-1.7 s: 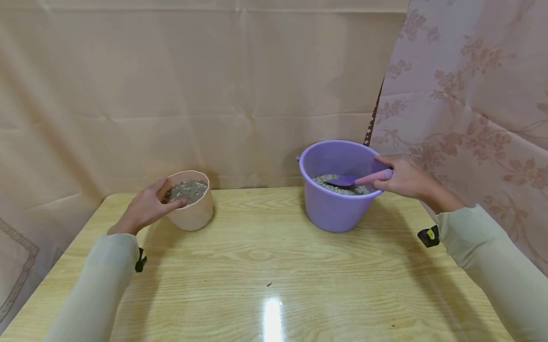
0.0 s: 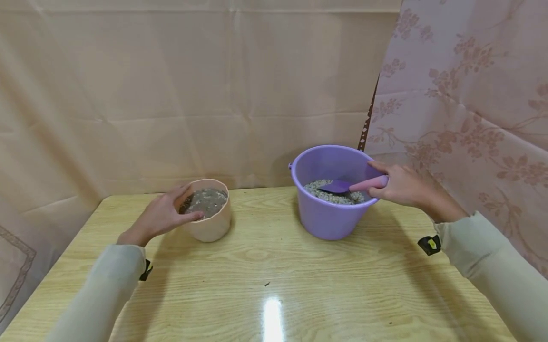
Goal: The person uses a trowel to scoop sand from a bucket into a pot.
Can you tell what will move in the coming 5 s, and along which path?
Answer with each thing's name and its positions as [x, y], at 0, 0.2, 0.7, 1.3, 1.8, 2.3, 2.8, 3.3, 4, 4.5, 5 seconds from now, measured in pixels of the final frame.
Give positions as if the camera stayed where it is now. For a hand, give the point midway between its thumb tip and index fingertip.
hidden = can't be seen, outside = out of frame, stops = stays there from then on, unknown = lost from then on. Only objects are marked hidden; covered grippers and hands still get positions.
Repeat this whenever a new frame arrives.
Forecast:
small peach plastic pot: [206, 210] [212, 211] [221, 214] [230, 215] [237, 219] [241, 223] [243, 223] [243, 215] [244, 214] [243, 222] [243, 222]
purple plastic bucket: [333, 192] [332, 193] [332, 195] [331, 198] [331, 200] [332, 203] [333, 206] stops
purple trowel with pink handle: [350, 187] [350, 187] [350, 191] [348, 193] [349, 196] [350, 200] [351, 203] stops
left hand: [197, 199] [202, 200] [214, 204] [225, 206] [233, 211] [237, 214] [237, 215] [239, 212] [239, 213] [243, 208] [252, 196]
right hand: [363, 182] [363, 183] [365, 180] [364, 184] [365, 185] [364, 191] stops

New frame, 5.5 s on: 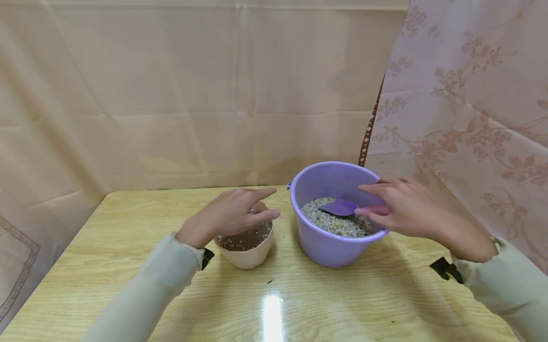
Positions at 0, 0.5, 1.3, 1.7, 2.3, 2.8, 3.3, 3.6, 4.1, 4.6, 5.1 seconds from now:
purple trowel with pink handle: [354, 210] [354, 210] [353, 208] [353, 206] [357, 206] [366, 209] [366, 211] [365, 211] [371, 212] [370, 216] [362, 217]
left hand: [279, 202] [300, 208] [305, 211] stops
right hand: [360, 200] [351, 210] [363, 218] [365, 213] [366, 212] [380, 212] [378, 213] [378, 214] [385, 214] [386, 219] [372, 218]

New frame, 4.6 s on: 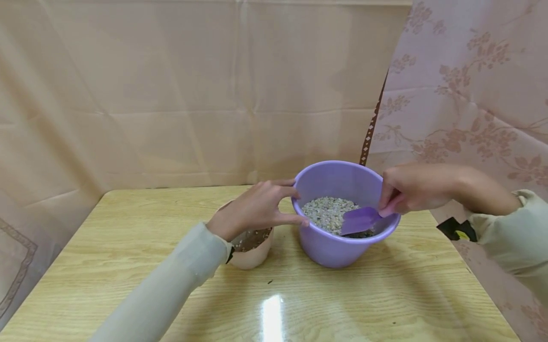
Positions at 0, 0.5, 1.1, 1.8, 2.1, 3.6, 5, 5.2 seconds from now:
purple trowel with pink handle: [372, 217] [364, 218] [358, 217] [352, 219] [351, 219] [348, 220] [342, 217] [342, 217]
right hand: [389, 219] [374, 219] [370, 221] [359, 223] [357, 224] [352, 221] [347, 218] [347, 218]

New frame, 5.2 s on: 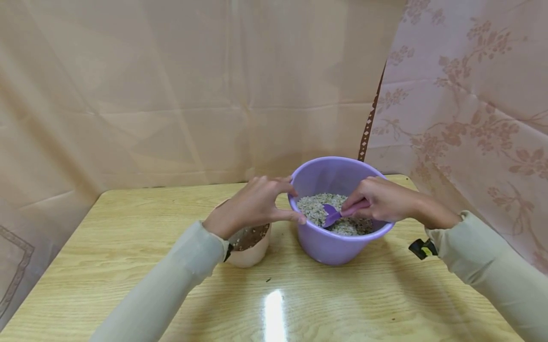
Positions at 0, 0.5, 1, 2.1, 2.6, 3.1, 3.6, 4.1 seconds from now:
purple trowel with pink handle: [340, 215] [339, 211] [339, 208] [341, 204] [342, 202] [342, 201] [343, 200] [345, 197]
right hand: [345, 215] [347, 213] [349, 210] [352, 207] [354, 205] [355, 204] [355, 202] [358, 199]

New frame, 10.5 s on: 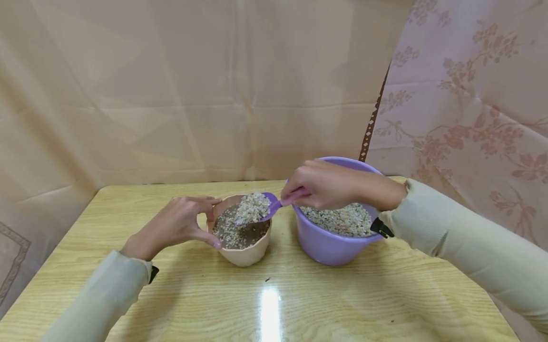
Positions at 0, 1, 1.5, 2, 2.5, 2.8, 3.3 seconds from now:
purple trowel with pink handle: [275, 204] [272, 205] [271, 202] [271, 199] [264, 196] [262, 194] [271, 187]
left hand: [215, 240] [215, 239] [214, 239] [214, 240] [210, 234] [209, 230] [208, 227]
right hand: [287, 205] [292, 202] [283, 202] [284, 198] [278, 194] [275, 195] [286, 190]

